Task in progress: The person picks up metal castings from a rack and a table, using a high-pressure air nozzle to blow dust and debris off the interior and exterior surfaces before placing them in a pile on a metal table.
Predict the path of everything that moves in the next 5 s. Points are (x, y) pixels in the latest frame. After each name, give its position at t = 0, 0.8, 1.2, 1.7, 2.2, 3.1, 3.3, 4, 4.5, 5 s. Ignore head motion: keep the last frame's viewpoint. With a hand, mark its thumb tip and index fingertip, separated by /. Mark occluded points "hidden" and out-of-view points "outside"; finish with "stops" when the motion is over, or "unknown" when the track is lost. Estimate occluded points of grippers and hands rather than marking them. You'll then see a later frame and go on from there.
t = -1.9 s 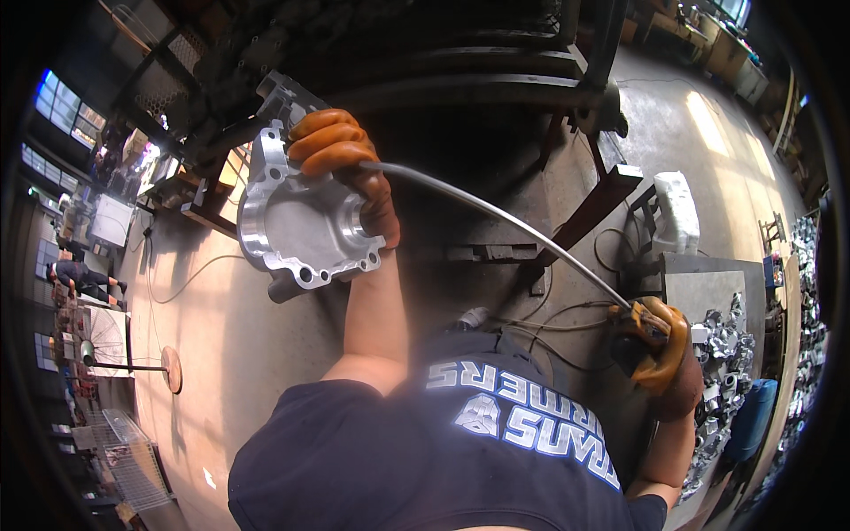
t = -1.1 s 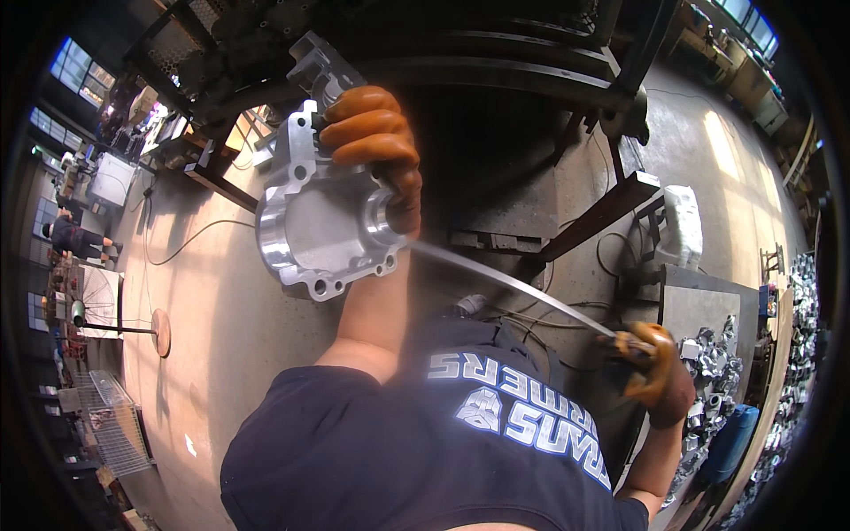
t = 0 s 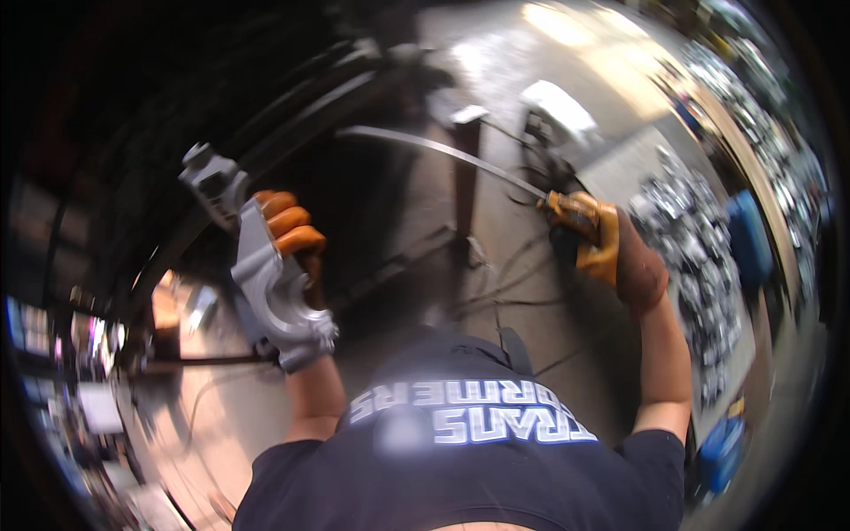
air blow gun with long metal nozzle: (560, 207) (636, 523) (643, 504) (676, 461) (694, 440) (711, 410) (709, 421) (697, 417) (700, 423) (709, 404)
silver double-housing metal casting: (259, 259) (618, 257) (689, 324) (728, 343) (726, 348) (726, 348) (726, 348) (734, 350) (749, 350) (749, 350)
left hand: (233, 236)/(250, 210) (624, 260)/(625, 256) (692, 331)/(691, 326) (722, 361)/(724, 359) (700, 365)/(707, 363) (675, 345)/(682, 342) (697, 347)/(704, 349) (713, 337)/(715, 335) (731, 375)/(735, 378) (705, 350)/(713, 339)
right hand: (563, 247)/(561, 205) (624, 524)/(638, 520) (631, 504)/(644, 499) (673, 459)/(676, 458) (694, 436)/(693, 437) (713, 411)/(707, 417) (705, 420)/(705, 427) (694, 417)/(695, 423) (699, 416)/(695, 422) (707, 402)/(705, 408)

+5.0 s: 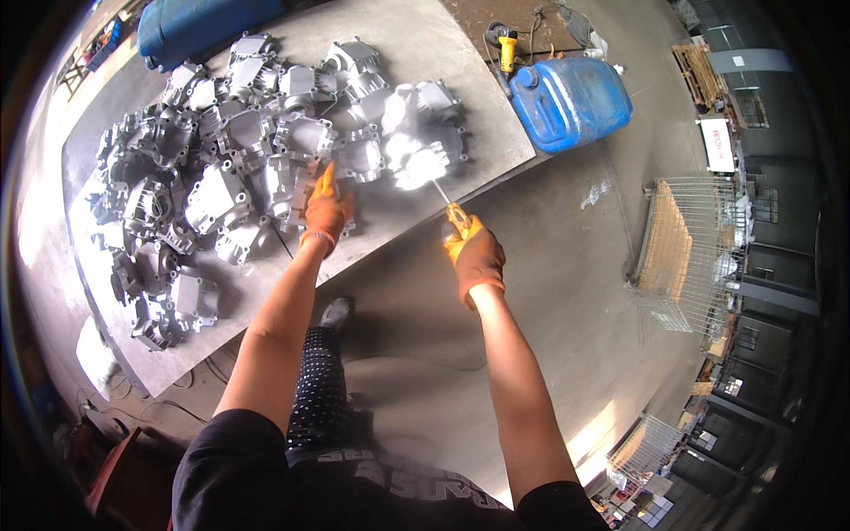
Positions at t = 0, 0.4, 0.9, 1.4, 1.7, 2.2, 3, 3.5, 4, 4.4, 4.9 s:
air blow gun with long metal nozzle: (457, 218) (501, 212) (494, 196) (416, 296) (369, 393) outside outside outside hidden outside outside
silver double-housing metal casting: (363, 137) (363, 137) (372, 122) (360, 114) (360, 114) hidden hidden hidden hidden hidden hidden
left hand: (348, 192)/(334, 162) (401, 183)/(396, 196) (370, 137)/(368, 135) (273, 388)/(269, 383) (295, 488)/(288, 485) (297, 521)/(288, 517) unknown
right hand: (450, 234)/(463, 226) (483, 228)/(496, 226) (476, 215)/(483, 206) (416, 303)/(411, 293) (374, 405)/(363, 388) outside unknown

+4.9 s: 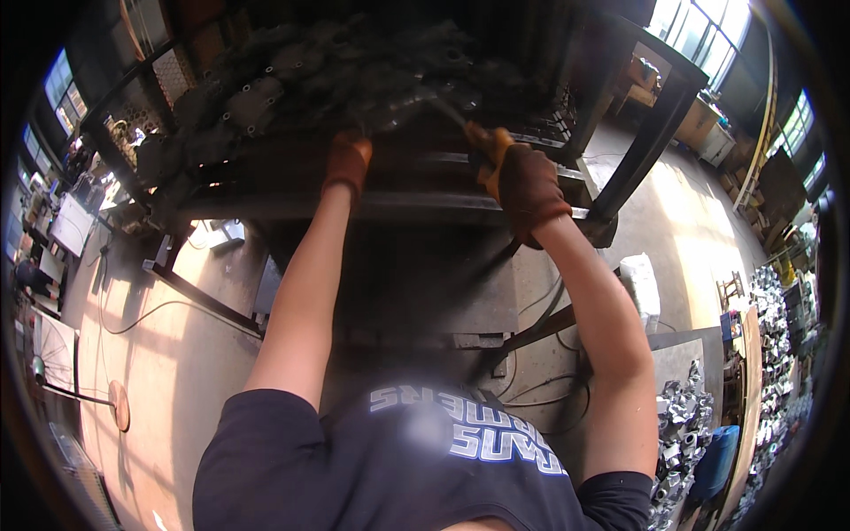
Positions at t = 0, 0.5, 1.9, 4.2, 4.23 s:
air blow gun with long metal nozzle: (478, 137) (467, 159) (527, 159) (609, 201) (606, 189)
left hand: (362, 143)/(357, 135) (346, 169)/(331, 162) (379, 103)/(372, 90) (503, 138)/(519, 124) (504, 141)/(517, 128)
right hand: (485, 166)/(500, 150) (472, 182)/(480, 167) (529, 177)/(537, 171) (603, 235)/(608, 199) (601, 222)/(606, 187)

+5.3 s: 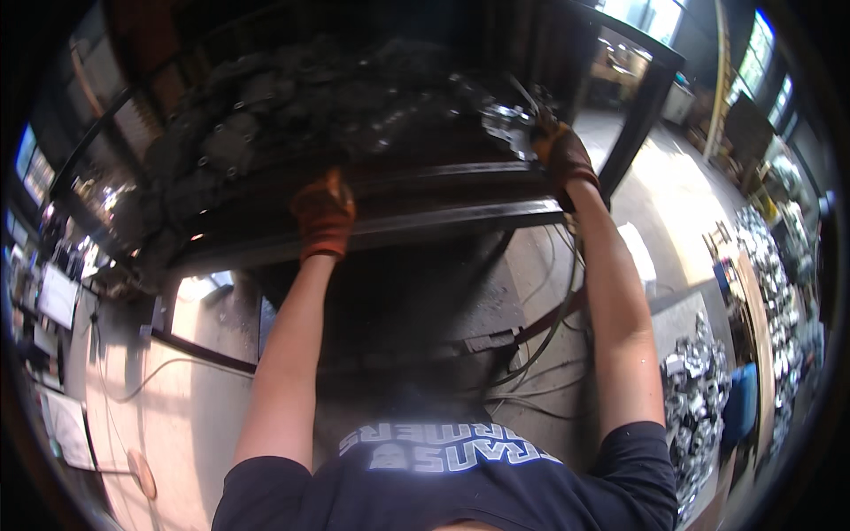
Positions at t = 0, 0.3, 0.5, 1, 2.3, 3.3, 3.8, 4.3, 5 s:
air blow gun with long metal nozzle: (543, 122) (559, 138) (573, 159) (578, 223) (539, 134) (480, 156) (459, 192) (523, 155) (581, 181)
left hand: (348, 186)/(339, 174) (352, 181)/(349, 166) (351, 182)/(346, 170) (354, 181)/(348, 166) (300, 211)/(295, 199) (301, 209)/(294, 196) (302, 210)/(296, 198) (291, 210)/(285, 196) (319, 184)/(318, 166)
right hand: (536, 139)/(537, 129) (549, 143)/(552, 139) (569, 167)/(577, 162) (574, 224)/(584, 216) (526, 142)/(546, 137) (469, 185)/(476, 159) (466, 213)/(467, 179) (510, 172)/(520, 155) (576, 194)/(588, 187)

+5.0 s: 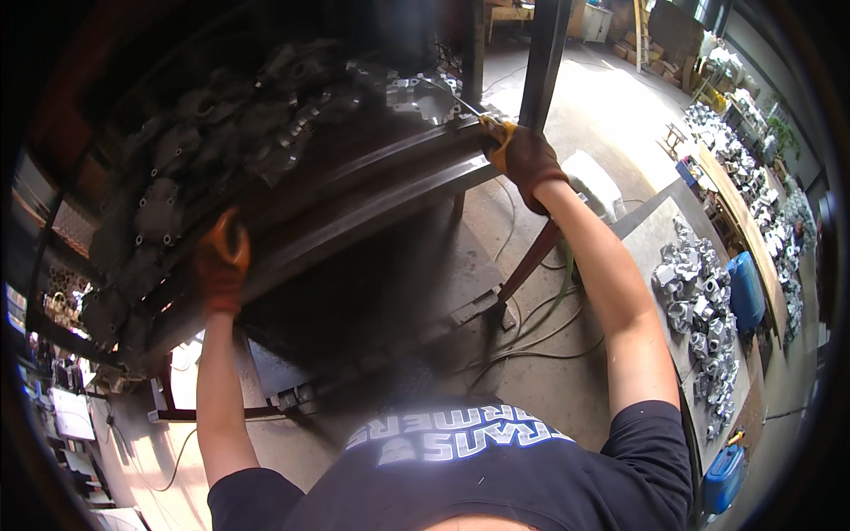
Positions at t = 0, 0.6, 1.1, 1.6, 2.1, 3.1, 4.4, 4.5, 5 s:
air blow gun with long metal nozzle: (491, 127) (541, 192) (562, 193) (568, 224) (500, 171) (464, 167) (583, 250) (586, 249) (528, 190)
silver double-housing metal casting: (412, 96) (412, 93) (404, 88) (349, 30) (291, 132) (284, 124) (365, 25) (391, 67) (395, 104)
left hand: (239, 230)/(232, 213) (410, 118)/(421, 97) (397, 100)/(397, 86) (330, 9)/(330, 6) (275, 132)/(255, 118) (270, 130)/(263, 119) (365, 37)/(360, 18) (384, 80)/(387, 55) (375, 121)/(386, 88)
right hand: (490, 142)/(502, 131) (537, 211)/(545, 193) (555, 212)/(555, 192) (550, 236)/(551, 224) (491, 200)/(497, 172) (455, 186)/(452, 161) (572, 259)/(565, 246) (578, 261)/(568, 246) (530, 205)/(528, 186)

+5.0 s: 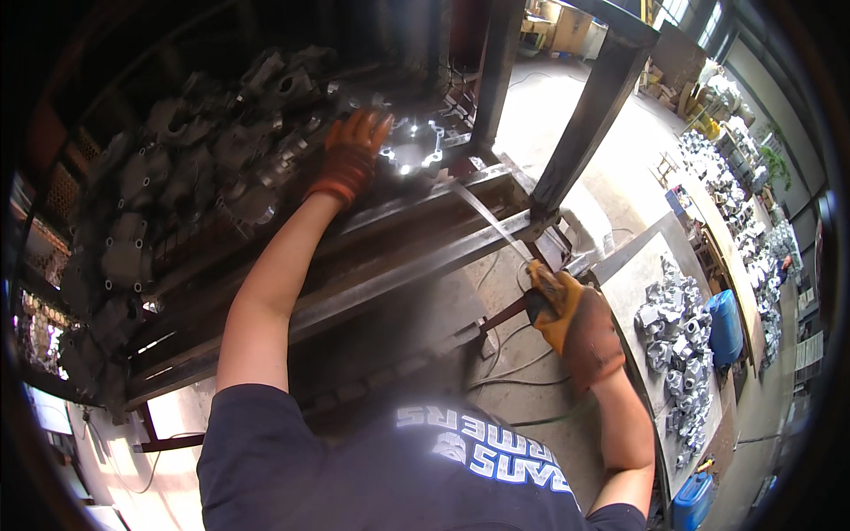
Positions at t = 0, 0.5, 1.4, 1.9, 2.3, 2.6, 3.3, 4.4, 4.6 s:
air blow gun with long metal nozzle: (543, 281) (540, 259) (461, 156) (481, 161) (572, 276) (579, 354) (615, 497) outside outside
silver double-housing metal casting: (392, 135) (383, 138) (380, 139) (387, 138) (395, 133) (369, 57) (625, 190) (709, 410) (685, 413)
left hand: (367, 154)/(384, 118) (368, 164)/(358, 116) (334, 165)/(334, 122) (358, 182)/(383, 128) (378, 165)/(388, 134) (350, 73)/(357, 43) (617, 155)/(617, 99) (720, 389)/(720, 390) (696, 392)/(691, 402)
right hand: (543, 299)/(543, 277) (543, 282)/(550, 259) (476, 167)/(478, 149) (494, 188)/(494, 178) (561, 289)/(567, 271) (562, 361)/(572, 346) (601, 500)/(619, 489) outside outside

